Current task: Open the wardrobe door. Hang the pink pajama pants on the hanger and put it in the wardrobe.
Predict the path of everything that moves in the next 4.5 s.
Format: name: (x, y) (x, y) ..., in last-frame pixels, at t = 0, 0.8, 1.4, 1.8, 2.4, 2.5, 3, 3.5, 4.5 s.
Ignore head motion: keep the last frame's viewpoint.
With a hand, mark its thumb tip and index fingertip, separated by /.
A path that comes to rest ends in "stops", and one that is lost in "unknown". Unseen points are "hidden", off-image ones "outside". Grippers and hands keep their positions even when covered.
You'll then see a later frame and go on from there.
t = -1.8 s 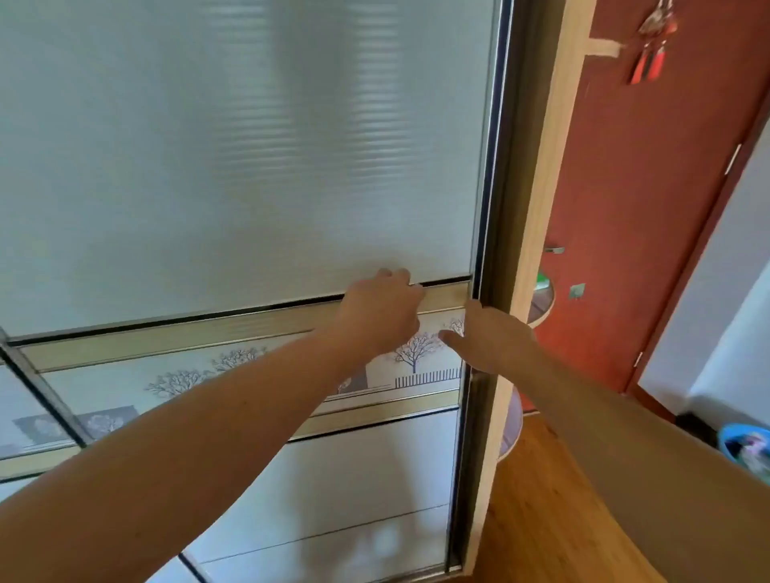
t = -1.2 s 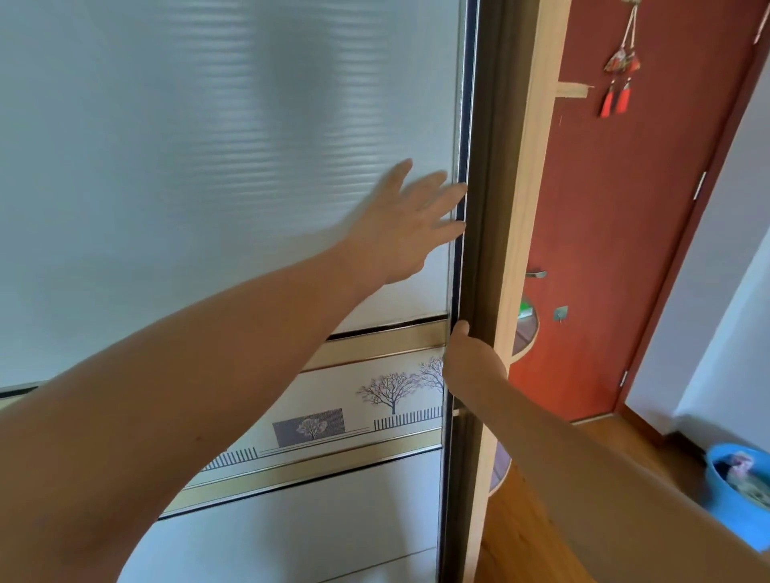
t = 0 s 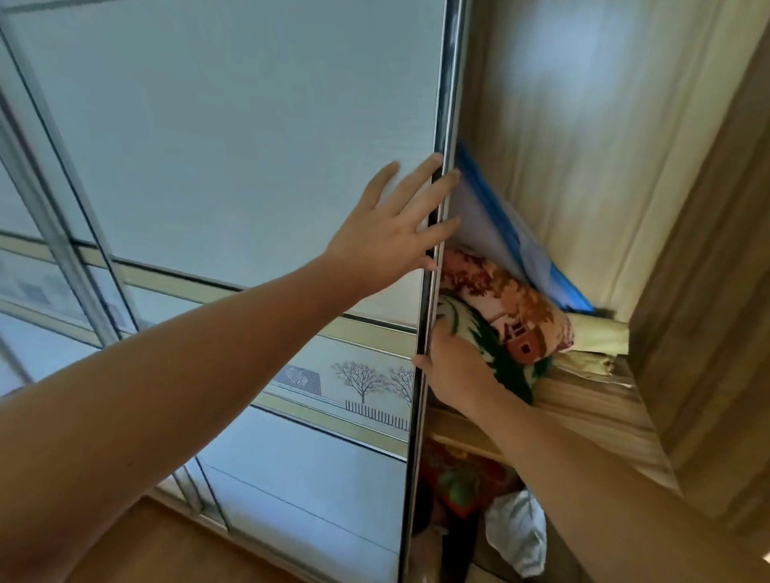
white sliding wardrobe door: (259, 204) (161, 179) (178, 172) (351, 266) (351, 266) (351, 266) hidden hidden hidden
left hand: (430, 258)/(446, 209) (299, 239)/(305, 204) (332, 238)/(329, 233) (414, 277)/(405, 277) (501, 319)/(494, 312) (519, 322)/(517, 313) (612, 430)/(610, 422) outside unknown
right hand: (414, 350)/(430, 331) (307, 323)/(329, 298) (368, 341)/(380, 326) (487, 336)/(487, 322) (579, 331)/(590, 333) (589, 337)/(600, 342) (691, 488)/(733, 501) outside unknown

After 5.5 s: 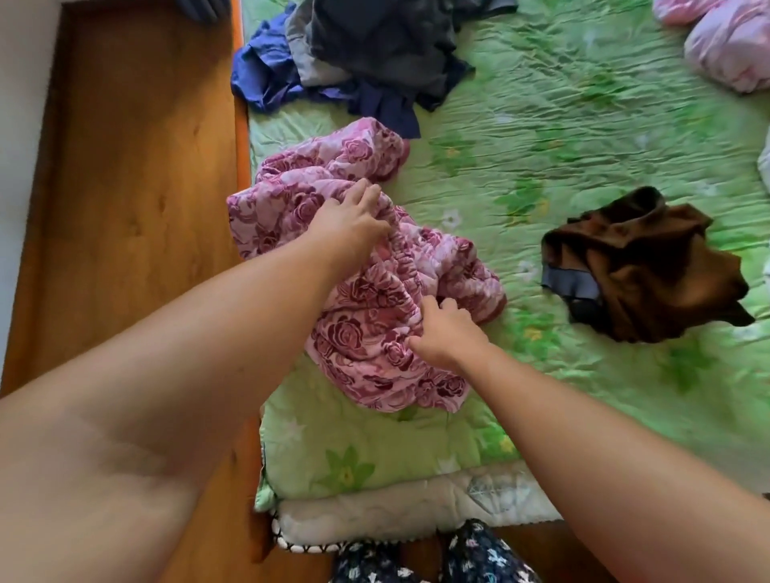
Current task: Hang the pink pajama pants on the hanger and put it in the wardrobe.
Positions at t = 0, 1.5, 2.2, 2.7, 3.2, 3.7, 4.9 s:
pink floral pajama pants: (373, 301) outside hidden hidden outside outside hidden

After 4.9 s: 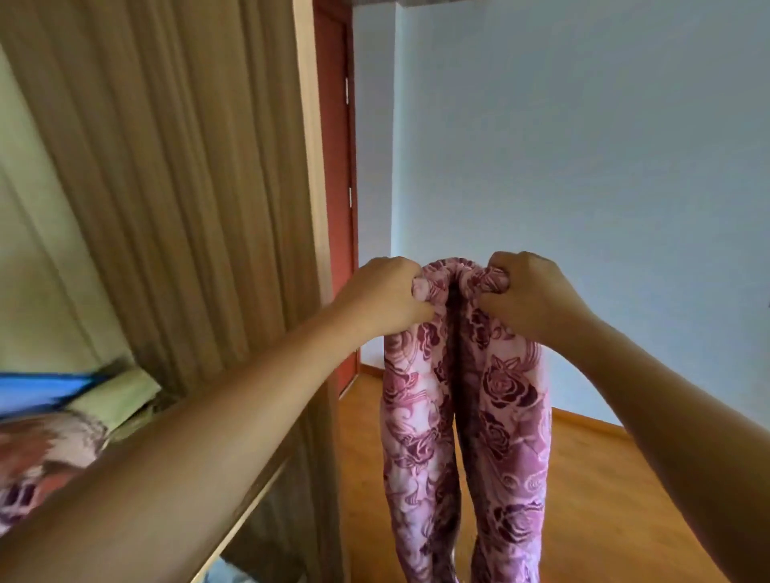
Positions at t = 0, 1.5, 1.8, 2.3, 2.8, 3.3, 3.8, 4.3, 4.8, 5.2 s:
pink floral pajama pants: (463, 409) outside outside outside outside stops
left hand: (427, 310)/(408, 303) outside outside outside outside outside outside outside outside outside
right hand: (488, 295)/(505, 295) outside outside outside outside outside outside outside outside outside

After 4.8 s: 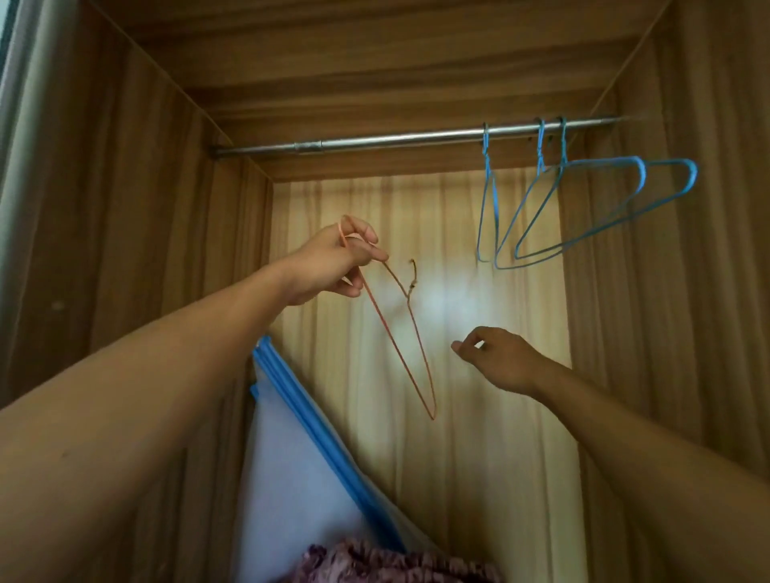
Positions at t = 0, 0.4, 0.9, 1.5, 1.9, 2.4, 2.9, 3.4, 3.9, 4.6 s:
pink floral pajama pants: (385, 567) (385, 567) (385, 567) outside outside outside outside (377, 571) (313, 408) (271, 334)
orange wire hanger: (395, 313) (365, 429) (402, 432) (417, 491) (443, 529) (424, 509) (410, 490) (380, 379) (344, 262) (292, 205)
left hand: (365, 258)/(372, 245) (307, 385)/(322, 360) (328, 434)/(327, 414) (347, 582)/(370, 556) (328, 554)/(341, 537) (367, 541)/(373, 522) (349, 512)/(345, 510) (289, 414)/(275, 398) (231, 251)/(230, 246) (208, 181)/(209, 179)
right hand: (451, 339)/(462, 351) (413, 397)/(406, 430) (451, 404)/(444, 410) (462, 459)/(460, 463) (464, 511)/(474, 514) (422, 483)/(429, 485) (470, 550)/(486, 504) (451, 411)/(455, 400) (406, 298)/(419, 295) (310, 255)/(329, 242)

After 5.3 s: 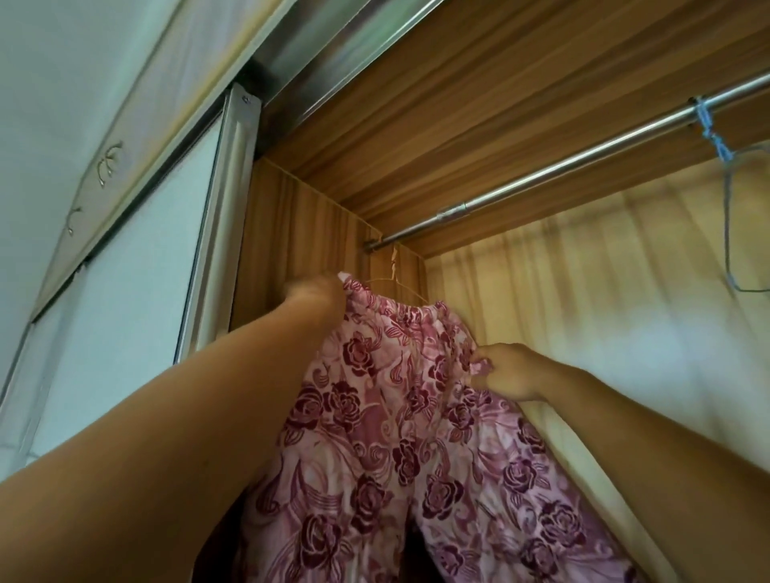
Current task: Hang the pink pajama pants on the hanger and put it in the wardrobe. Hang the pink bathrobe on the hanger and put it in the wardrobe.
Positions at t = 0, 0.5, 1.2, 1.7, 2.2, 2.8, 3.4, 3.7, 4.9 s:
pink floral pajama pants: (409, 463) (422, 510) stops
left hand: (327, 294)/(324, 294) (417, 419)/(406, 412) outside unknown
right hand: (463, 379)/(469, 357) (547, 432)/(562, 421) outside unknown

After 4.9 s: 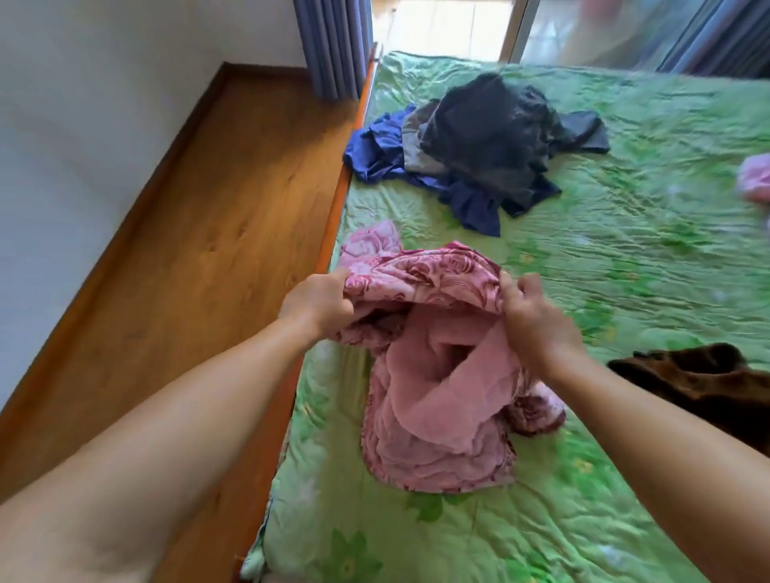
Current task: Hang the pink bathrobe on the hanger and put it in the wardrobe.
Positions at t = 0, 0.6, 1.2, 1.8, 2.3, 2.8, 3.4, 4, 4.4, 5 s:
pink fleece-lined bathrobe: (436, 355) (591, 261) hidden outside hidden hidden hidden hidden hidden hidden

